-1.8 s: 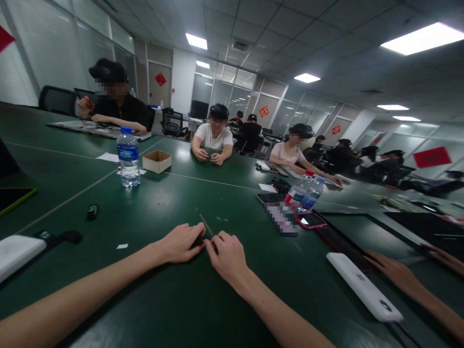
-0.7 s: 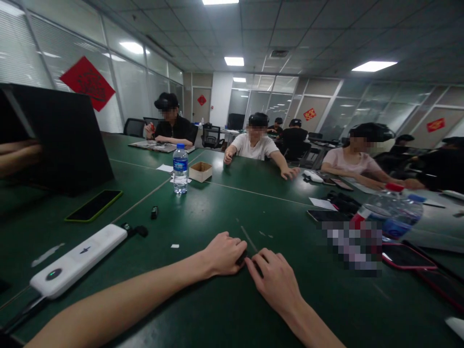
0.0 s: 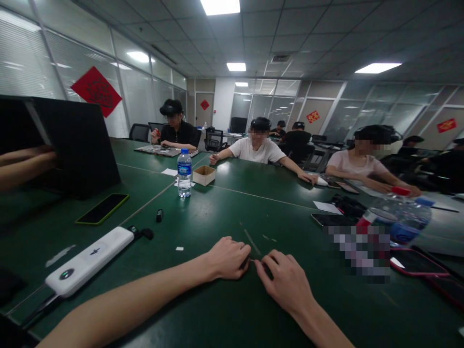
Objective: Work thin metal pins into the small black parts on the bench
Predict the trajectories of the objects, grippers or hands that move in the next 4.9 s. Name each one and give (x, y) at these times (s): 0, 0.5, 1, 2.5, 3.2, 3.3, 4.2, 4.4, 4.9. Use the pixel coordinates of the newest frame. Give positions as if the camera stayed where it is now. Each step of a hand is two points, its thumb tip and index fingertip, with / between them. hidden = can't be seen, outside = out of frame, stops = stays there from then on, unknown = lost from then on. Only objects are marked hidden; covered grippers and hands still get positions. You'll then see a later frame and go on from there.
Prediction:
thin metal pin tool with black handle: (258, 261) (263, 261) (262, 259) (258, 260) (258, 260) (258, 260) (257, 264) (257, 267) (258, 270)
left hand: (249, 264)/(245, 256) (250, 265)/(246, 257) (251, 260)/(247, 255) (251, 262)/(245, 258) (251, 262)/(244, 258) (250, 263)/(244, 259) (249, 264)/(243, 262) (248, 267)/(243, 265) (247, 269)/(243, 267)
right hand: (258, 262)/(263, 268) (262, 258)/(268, 268) (262, 258)/(265, 266) (260, 260)/(264, 265) (258, 260)/(262, 265) (257, 260)/(262, 266) (256, 263)/(263, 269) (256, 266)/(264, 274) (256, 269)/(264, 277)

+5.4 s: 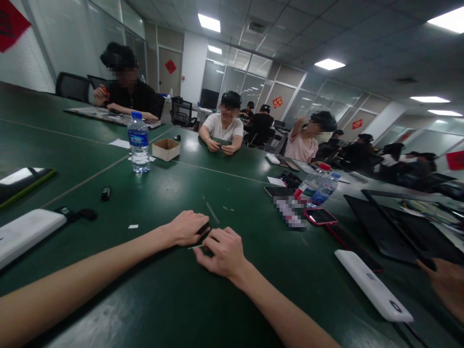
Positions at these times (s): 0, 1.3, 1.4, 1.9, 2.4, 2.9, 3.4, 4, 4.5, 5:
thin metal pin tool with black handle: (199, 247) (219, 225) (218, 225) (219, 222) (218, 227) (216, 230) (216, 226) stops
right hand: (199, 247)/(208, 248) (222, 226)/(221, 229) (224, 225)/(221, 226) (228, 226)/(220, 221) (219, 228)/(224, 230) (218, 232)/(223, 236) (220, 226)/(226, 232) stops

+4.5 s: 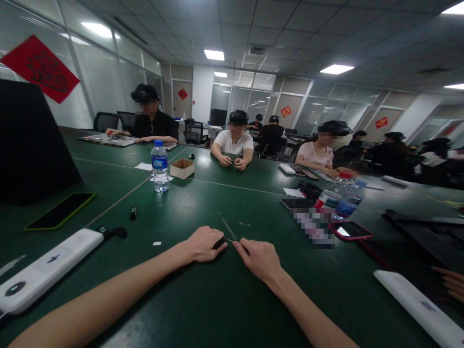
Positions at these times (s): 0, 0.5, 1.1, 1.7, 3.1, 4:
thin metal pin tool with black handle: (233, 242) (231, 244) (215, 262) (232, 244) (232, 243) (218, 260)
right hand: (236, 242)/(242, 250) (235, 245)/(240, 251) (220, 265)/(230, 265) (236, 244)/(243, 250) (236, 244)/(242, 250) (223, 259)/(231, 263)

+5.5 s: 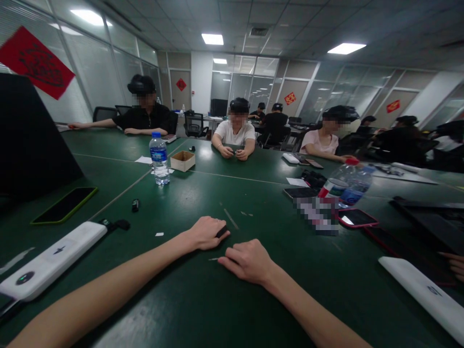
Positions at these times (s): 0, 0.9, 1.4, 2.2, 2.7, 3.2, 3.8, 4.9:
thin metal pin tool with black handle: (216, 259) (234, 231) (233, 232) (233, 234) (230, 234) (233, 233) (212, 260) (230, 233)
right hand: (224, 255)/(232, 257) (237, 232)/(244, 239) (236, 233)/(243, 238) (237, 234)/(243, 239) (233, 236)/(239, 241) (235, 234)/(242, 240) (217, 261)/(226, 262) (232, 234)/(239, 242)

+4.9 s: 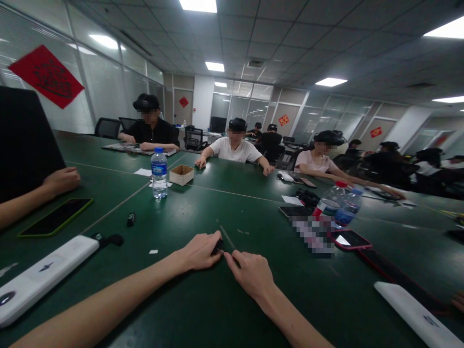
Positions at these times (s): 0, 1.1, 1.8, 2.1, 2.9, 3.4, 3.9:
small black plastic part: (218, 247) (223, 246) (224, 244) (224, 243) (217, 243) (219, 248) (215, 258)
left hand: (220, 253)/(219, 244) (226, 253)/(226, 245) (224, 249)/(228, 242) (222, 246)/(226, 241) (219, 249)/(221, 241) (221, 253)/(229, 244) (219, 258)/(222, 254)

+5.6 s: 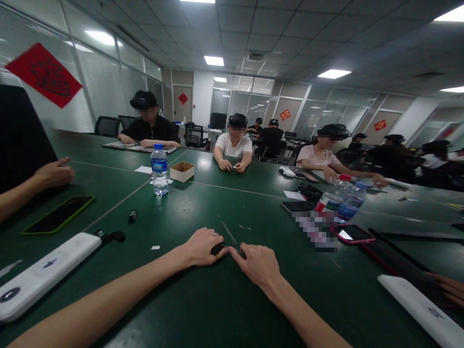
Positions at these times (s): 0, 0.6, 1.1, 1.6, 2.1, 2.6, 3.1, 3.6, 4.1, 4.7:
thin metal pin tool with black handle: (233, 248) (234, 251) (230, 246) (229, 248) (229, 249) (199, 285) (231, 249) stops
right hand: (231, 248)/(243, 257) (232, 252)/(241, 260) (235, 247)/(240, 253) (232, 249)/(240, 256) (231, 250)/(239, 257) (206, 288)/(219, 285) (233, 249)/(241, 258) stops

